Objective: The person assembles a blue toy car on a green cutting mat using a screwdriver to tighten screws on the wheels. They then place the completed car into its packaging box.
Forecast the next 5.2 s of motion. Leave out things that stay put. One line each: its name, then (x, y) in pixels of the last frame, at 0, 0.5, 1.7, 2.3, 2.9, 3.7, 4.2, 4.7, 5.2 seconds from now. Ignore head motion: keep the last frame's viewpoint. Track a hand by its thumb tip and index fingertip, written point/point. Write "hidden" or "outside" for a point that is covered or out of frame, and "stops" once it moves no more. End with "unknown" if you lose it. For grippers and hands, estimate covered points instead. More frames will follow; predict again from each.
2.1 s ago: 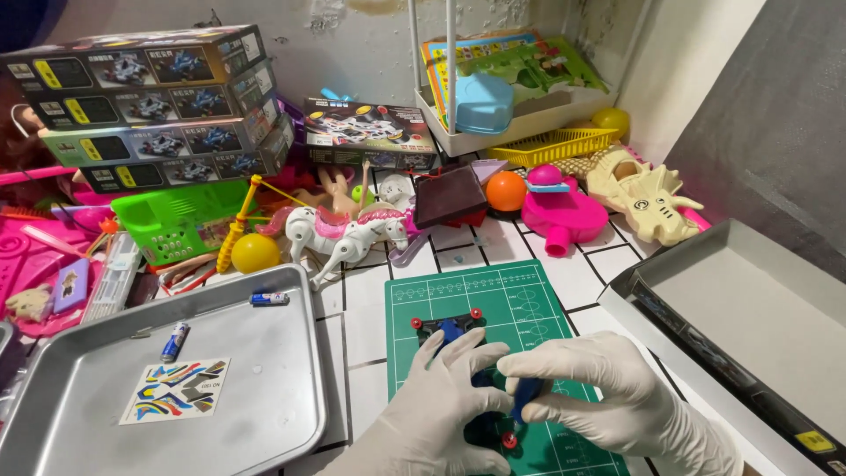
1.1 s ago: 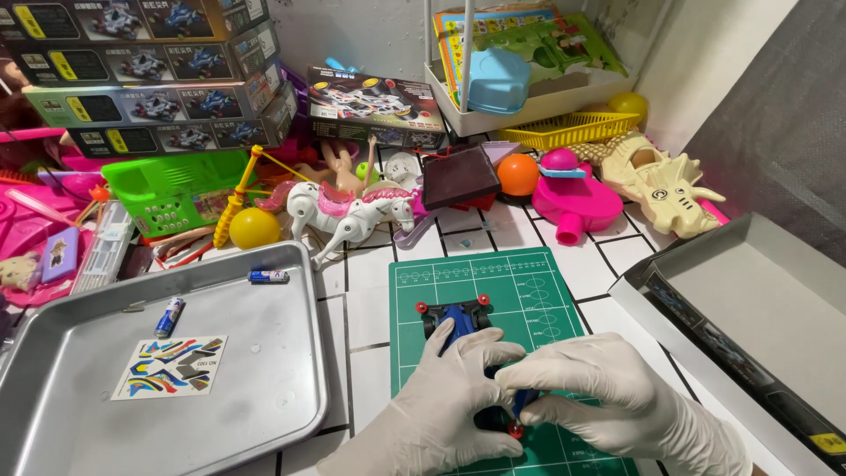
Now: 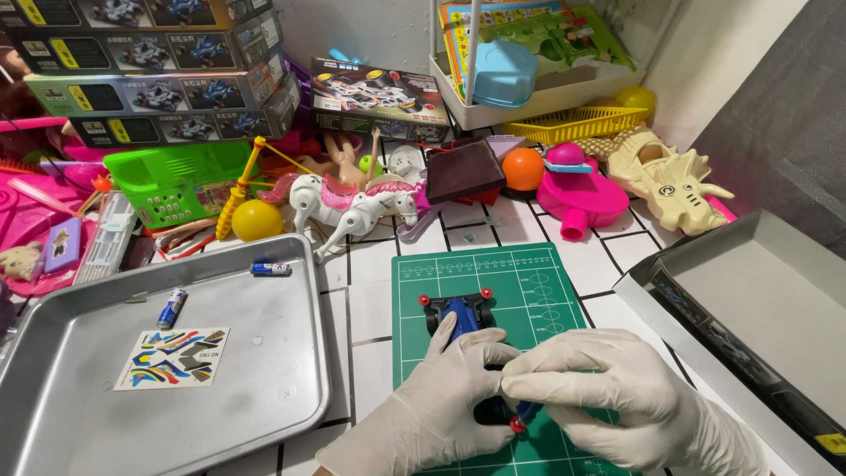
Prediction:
blue screwdriver: (527, 410) (530, 414) (530, 413) (530, 416) (533, 416) (541, 420) (528, 420) (531, 418) (533, 415)
left hand: (506, 435)/(518, 409) (512, 434)/(514, 410) (499, 430)/(517, 402) (505, 434)/(521, 395) (504, 430)/(512, 401) (507, 436)/(514, 413) (508, 434)/(515, 389) (510, 436)/(515, 395) (511, 433)/(511, 403)
right hand: (543, 394)/(511, 386) (544, 407)/(516, 395) (541, 414)/(511, 386) (545, 413)/(507, 392) (539, 424)/(515, 391) (536, 450)/(529, 395) (543, 421)/(505, 394) (528, 431)/(506, 385) (522, 417)/(509, 398)

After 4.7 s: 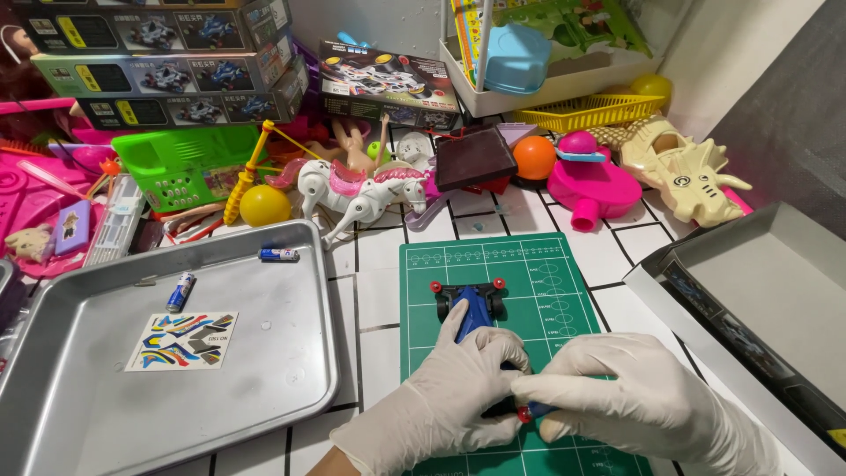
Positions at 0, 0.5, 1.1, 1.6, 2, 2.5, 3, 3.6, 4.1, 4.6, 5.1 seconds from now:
left hand: (515, 426)/(521, 386) (516, 423)/(516, 393) (512, 424)/(517, 399) (509, 429)/(510, 402) (511, 420)/(520, 382) (512, 420)/(518, 371) (515, 422)/(517, 385) (514, 420)/(522, 389) (509, 422)/(521, 391) (513, 421)/(521, 398) (512, 424)/(514, 398)
right hand: (536, 421)/(515, 375) (529, 408)/(517, 388) (525, 420)/(516, 368) (543, 427)/(509, 359) (530, 418)/(512, 379) (539, 423)/(510, 375) (547, 424)/(509, 376) (537, 404)/(519, 395) (539, 418)/(519, 400) (540, 408)/(526, 406) (533, 424)/(536, 404)

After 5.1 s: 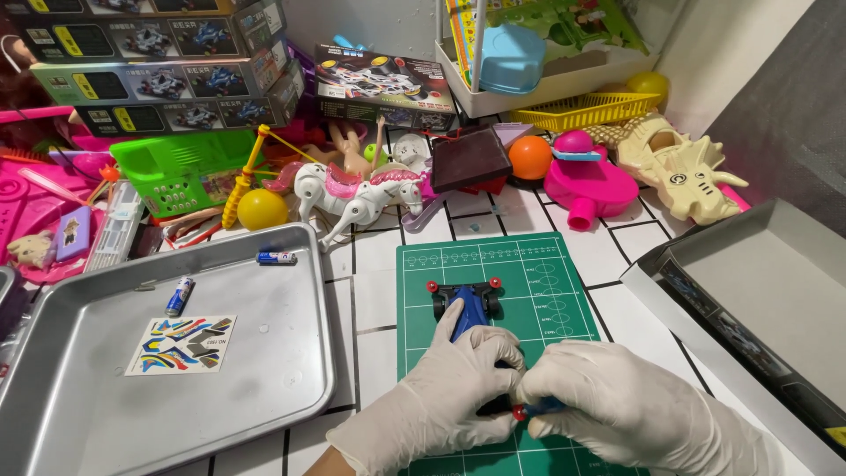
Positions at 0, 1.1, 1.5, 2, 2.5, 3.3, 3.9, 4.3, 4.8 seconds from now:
blue toy car: (472, 321) (472, 320) (479, 347) (464, 345) stops
blue screwdriver: (545, 406) (559, 384) (568, 380) (569, 372) (554, 337) (509, 276) (460, 244) (489, 246) (480, 246)
left hand: (510, 425)/(512, 398) (518, 429)/(531, 410) (512, 406)/(529, 379) (448, 342)/(453, 338) (416, 310)/(415, 321) (465, 316)/(441, 305) (457, 307)/(438, 300) (442, 307)/(438, 308) (435, 311)/(434, 305)
right hand: (529, 425)/(532, 404) (537, 398)/(526, 379) (542, 395)/(534, 370) (552, 362)/(545, 326) (549, 336)/(552, 283) (530, 266)/(530, 205) (486, 247)/(487, 195) (506, 253)/(506, 204) (501, 260)/(499, 207)

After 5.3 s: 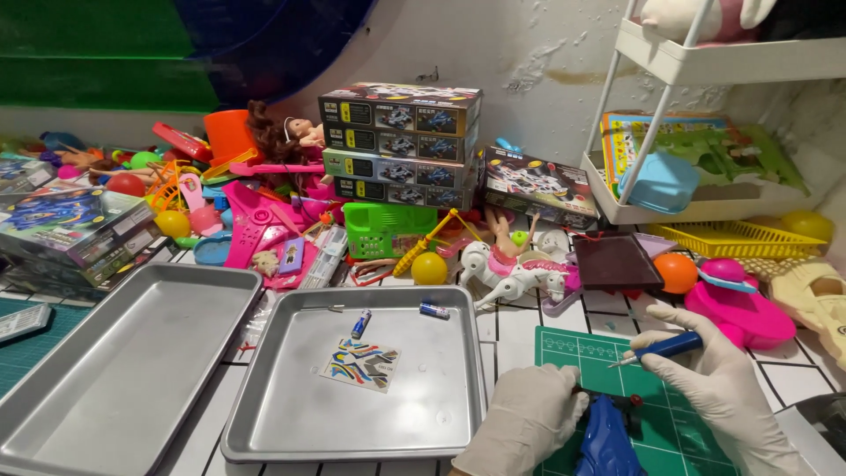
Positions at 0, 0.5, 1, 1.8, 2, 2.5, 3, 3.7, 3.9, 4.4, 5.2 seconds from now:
blue toy car: (607, 442) (607, 442) (607, 442) (607, 442) (607, 442) (607, 442) (607, 442) (607, 442) (607, 442) (606, 456) (632, 457)
blue screwdriver: (661, 348) (657, 349) (639, 365) (626, 368) stops
left hand: (585, 396)/(567, 388) (593, 402)/(569, 379) (603, 404)/(560, 379) (613, 442)/(562, 351) (612, 441)/(567, 351) (611, 442)/(579, 359) (602, 441)/(579, 364) (595, 430)/(588, 387) (596, 429)/(589, 390) (602, 421)/(601, 400) (608, 405)/(595, 392)
right hand: (646, 356)/(652, 308) (640, 361)/(642, 321) (622, 375)/(624, 361) (622, 382)/(617, 359) (626, 376)/(620, 345) (633, 368)/(627, 337) (640, 360)/(635, 330) (643, 359)/(636, 325) (645, 359)/(638, 326) (647, 359)/(643, 330) (672, 474)/(645, 423)

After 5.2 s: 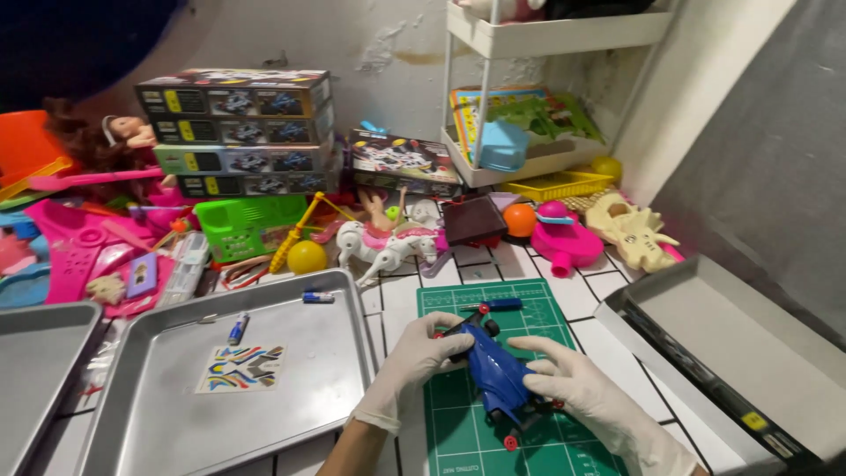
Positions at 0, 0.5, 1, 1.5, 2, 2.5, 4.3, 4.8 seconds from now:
blue toy car: (497, 373) (535, 386) (776, 339) outside (741, 335) (688, 353) (636, 335) (630, 343)
printed car box lid: (734, 346) (734, 346) (725, 360) (712, 315) (314, 211) (254, 240) hidden hidden
left hand: (475, 336)/(465, 329) (477, 318)/(477, 319) (664, 366)/(683, 336) (629, 334)/(633, 324) (309, 328)/(297, 292) (231, 355)/(230, 304) unknown
right hand: (520, 374)/(505, 343) (558, 394)/(525, 367) (809, 362)/(750, 324) outside (768, 346)/(721, 316) (715, 357)/(685, 338) (660, 340)/(643, 315) (709, 354)/(707, 333)

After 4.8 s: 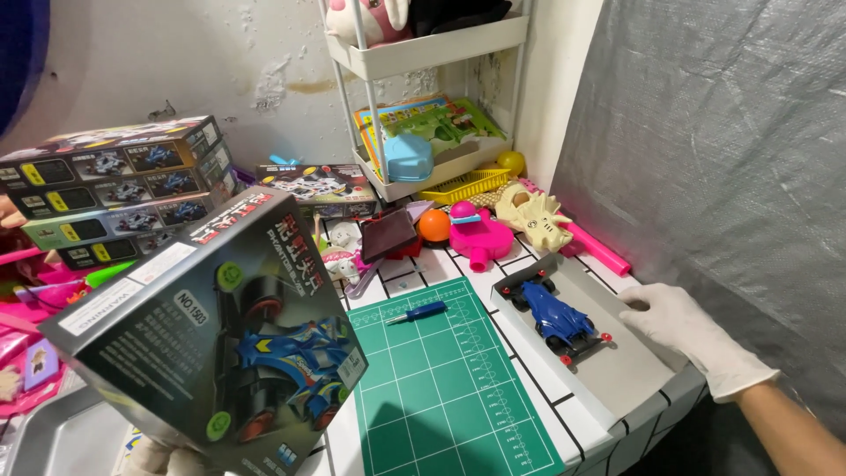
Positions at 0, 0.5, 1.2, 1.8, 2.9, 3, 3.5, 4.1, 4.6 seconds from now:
printed car box lid: hidden (281, 341) (526, 310) (605, 333) (593, 341) (591, 345) (596, 351) (599, 349) (595, 343)
white cardboard box base: (591, 344) (581, 359) (580, 433) (580, 433) (580, 433) (580, 433) (627, 438) stops
right hand: (623, 315)/(620, 296) (623, 336)/(607, 321) (607, 370)/(580, 271) (668, 327)/(649, 310) (649, 333)/(629, 326) (651, 344)/(628, 327) (684, 408)/(643, 330) (675, 413)/(651, 343) (678, 414)/(661, 350)

